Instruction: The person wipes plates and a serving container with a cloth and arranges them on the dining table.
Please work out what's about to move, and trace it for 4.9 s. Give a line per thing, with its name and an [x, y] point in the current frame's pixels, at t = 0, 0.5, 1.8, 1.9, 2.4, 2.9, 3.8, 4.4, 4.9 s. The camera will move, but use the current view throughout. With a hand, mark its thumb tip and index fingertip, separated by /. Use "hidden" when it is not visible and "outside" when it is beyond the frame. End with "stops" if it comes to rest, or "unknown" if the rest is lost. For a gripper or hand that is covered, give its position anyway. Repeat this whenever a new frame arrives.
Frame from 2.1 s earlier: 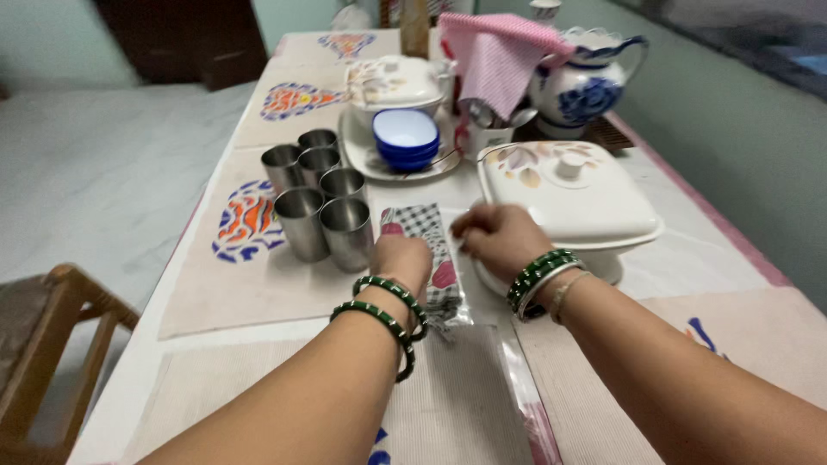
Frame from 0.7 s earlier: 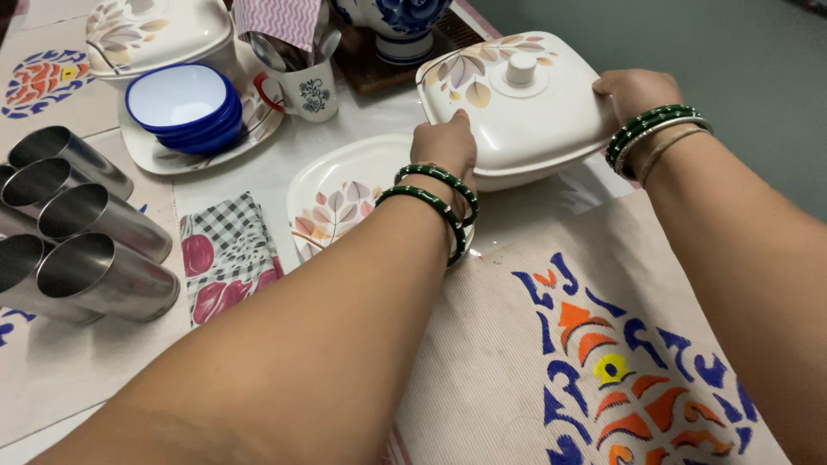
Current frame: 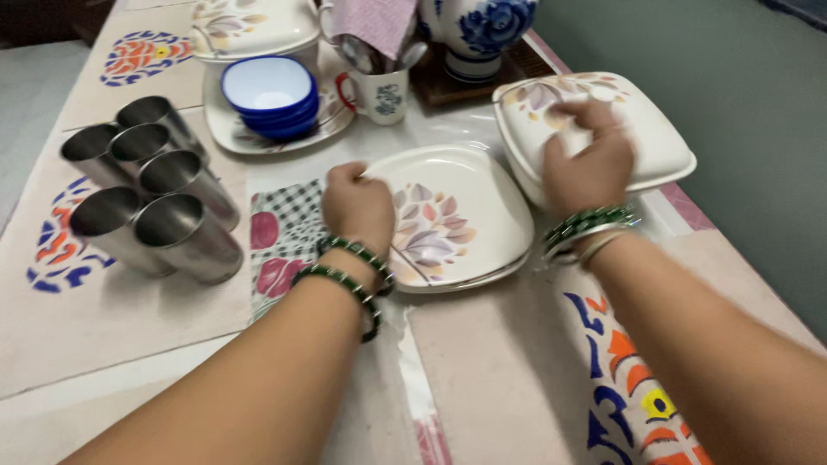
checked cloth with pink print: [284, 243] [297, 265] [527, 265] [519, 268] [404, 409] outside [279, 389] [284, 458] [410, 368]
white plate with leaf pattern: [442, 213] [442, 213] [405, 209] [379, 219] outside outside outside outside outside
left hand: [370, 179]/[359, 166] [302, 258]/[297, 266] [338, 211]/[310, 220] [304, 220]/[280, 229] [192, 441]/[207, 432] outside/[176, 440] outside/[179, 447] outside/[196, 414] [193, 460]/[191, 451]
right hand: [561, 141]/[560, 113] [296, 271]/[323, 256] [543, 213]/[536, 220] [545, 222]/[537, 232] [411, 413]/[451, 362] outside [256, 434]/[263, 371] outside/[274, 450] [382, 414]/[397, 351]

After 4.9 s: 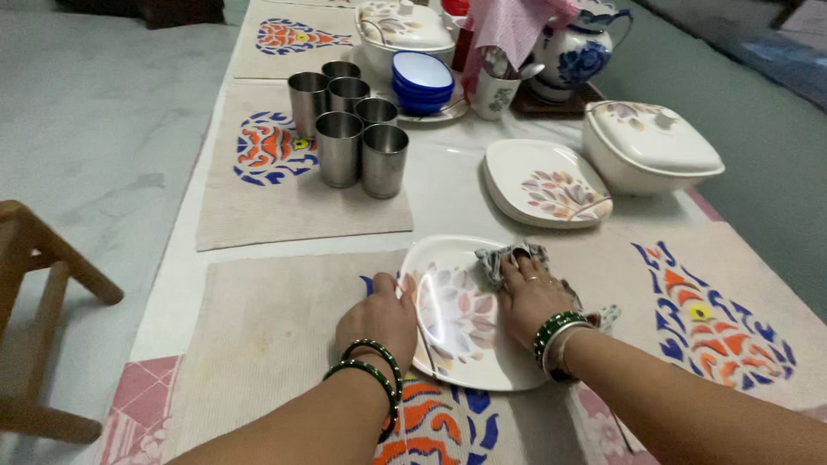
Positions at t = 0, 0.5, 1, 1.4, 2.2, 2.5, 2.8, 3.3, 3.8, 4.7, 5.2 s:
checked cloth with pink print: [514, 265] [522, 155] [536, 177] [503, 258] [498, 151] [527, 242] [534, 203] [546, 190] [442, 197] [486, 151] [482, 239]
white plate with leaf pattern: [476, 313] [516, 234] [499, 230] [450, 240] [452, 237] [452, 235] [443, 235] [471, 244] [415, 195] [505, 216] [463, 205]
left hand: [407, 284]/[389, 290] [506, 189]/[508, 199] [482, 201]/[493, 191] [388, 219]/[387, 199] [450, 200]/[434, 199] [428, 227]/[406, 227] [428, 216]/[399, 184] [478, 210]/[457, 211] [386, 150]/[404, 192] [431, 140]/[478, 204] [391, 141]/[417, 173]
right hand: [500, 289]/[505, 254] [541, 195]/[534, 150] [552, 137]/[554, 150] [546, 207]/[531, 232] [487, 170]/[495, 131] [509, 207]/[523, 187] [521, 188]/[537, 156] [534, 197]/[554, 174] [459, 201]/[448, 196] [477, 195]/[468, 152] [489, 263]/[497, 218]

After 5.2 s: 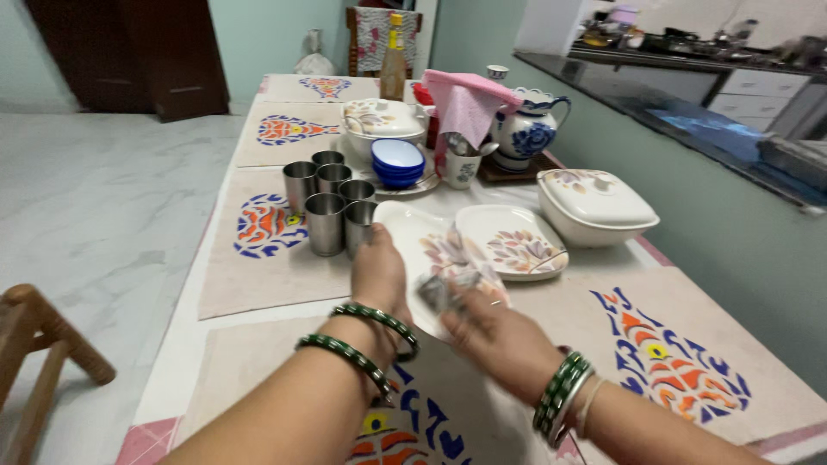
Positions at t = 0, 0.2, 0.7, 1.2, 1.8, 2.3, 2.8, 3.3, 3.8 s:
checked cloth with pink print: [446, 288] [458, 287] [636, 199] [527, 199] [594, 202] [615, 259] [541, 238] [519, 361] [482, 414]
white plate with leaf pattern: [433, 265] [426, 292] [526, 281] [540, 351] [537, 332] [538, 285] [510, 273] [485, 249] [484, 285]
left hand: [374, 220]/[396, 242] [392, 234]/[412, 244] [455, 211]/[470, 224] [516, 238]/[526, 253] [565, 297]/[559, 291] [504, 195]/[522, 216] [470, 178]/[499, 211] [486, 185]/[483, 216] [529, 323]/[531, 320]
right hand: [455, 308]/[460, 273] [470, 321]/[468, 298] [599, 222]/[610, 210] [551, 191]/[542, 197] [619, 186]/[604, 211] [621, 255]/[612, 260] [540, 244]/[542, 211] [539, 303]/[518, 335] [600, 243]/[531, 271]

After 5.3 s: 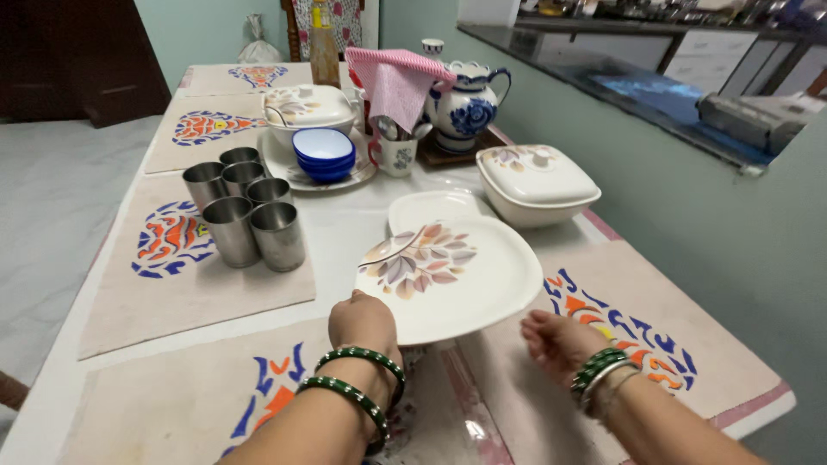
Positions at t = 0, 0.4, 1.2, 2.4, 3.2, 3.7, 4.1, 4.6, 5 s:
checked cloth with pink print: [403, 420] [403, 420] [403, 420] [467, 308] [588, 308] [438, 353] [351, 327] stops
white plate with leaf pattern: [448, 278] [487, 282] [432, 265] [383, 269] [500, 262] [457, 229] [468, 256] [583, 290] [569, 302]
left hand: [358, 293]/[374, 308] [399, 297]/[401, 305] [353, 291]/[355, 294] [297, 311]/[310, 312] [408, 284]/[412, 287] [366, 256]/[374, 259] [385, 274]/[384, 278] [499, 229]/[446, 228] [526, 255]/[515, 253]
right hand: [541, 314]/[533, 316] [590, 290]/[568, 299] [537, 330]/[542, 333] [477, 340]/[475, 316] [614, 375]/[595, 356] [469, 360]/[432, 331] [554, 268]/[533, 278] [614, 253]/[611, 246] [576, 246]/[571, 241]

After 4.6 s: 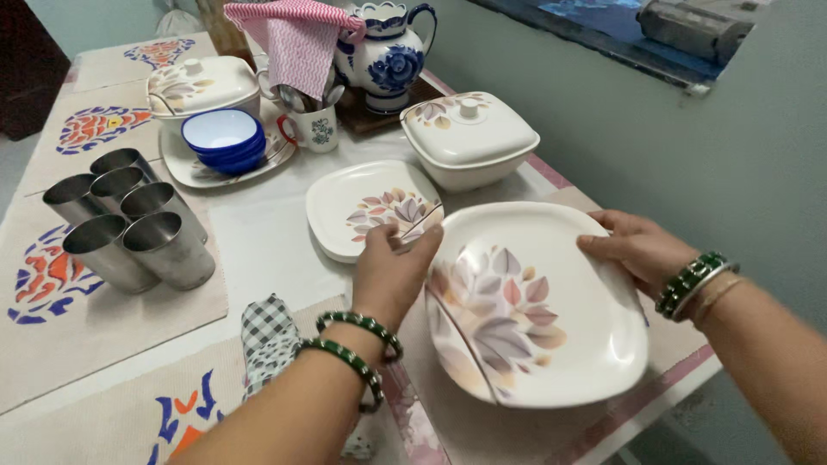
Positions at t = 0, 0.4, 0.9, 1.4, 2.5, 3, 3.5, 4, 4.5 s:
checked cloth with pink print: [274, 349] [274, 349] [274, 349] [274, 349] [274, 349] [309, 389] [342, 381] [434, 312] [460, 279]
white plate with leaf pattern: [535, 304] [522, 316] [527, 299] [532, 301] [554, 311] stops
white plate with leaf pattern: [372, 207] [372, 207] [372, 207] [372, 207] [372, 207] [372, 207] [372, 207] [376, 207] [327, 214]
left hand: [434, 228]/[378, 229] [475, 251]/[464, 247] [458, 293]/[443, 300] [465, 316]/[444, 281] [250, 306]/[244, 293] [284, 346]/[298, 358] [337, 255]/[322, 260] [342, 238]/[331, 249] [282, 243]/[276, 238]
right hand: [577, 237]/[574, 227] [533, 232]/[529, 224] [597, 287]/[596, 278] [597, 284]/[599, 276] [341, 376]/[332, 321] [291, 428]/[301, 400] [334, 377]/[332, 322] [421, 321]/[444, 283] [470, 278]/[462, 250]

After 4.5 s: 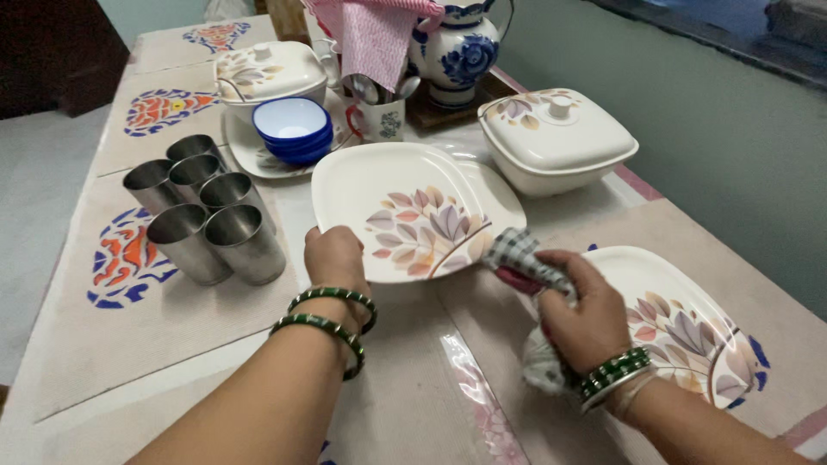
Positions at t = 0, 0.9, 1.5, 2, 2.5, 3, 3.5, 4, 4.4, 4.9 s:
checked cloth with pink print: [532, 291] [333, 415] [259, 399] [373, 357] [257, 387] [389, 352] outside [510, 386] [525, 425] [525, 425]
white plate with leaf pattern: [403, 212] outside [308, 449] [310, 445] [311, 440] [312, 441] [318, 453] outside outside outside
left hand: [346, 237]/[338, 231] [246, 435]/[230, 416] [235, 429]/[238, 396] [231, 426]/[236, 387] [229, 420]/[234, 393] [232, 430]/[233, 392] [231, 438]/[232, 398] [201, 456]/[205, 415] outside/[149, 446] outside
right hand: [550, 292]/[541, 260] [370, 450]/[354, 394] outside/[226, 434] [382, 398]/[355, 351] [288, 461]/[240, 398] [420, 407]/[386, 340] outside [492, 371]/[473, 332] [377, 433]/[400, 389] [358, 452]/[379, 409]

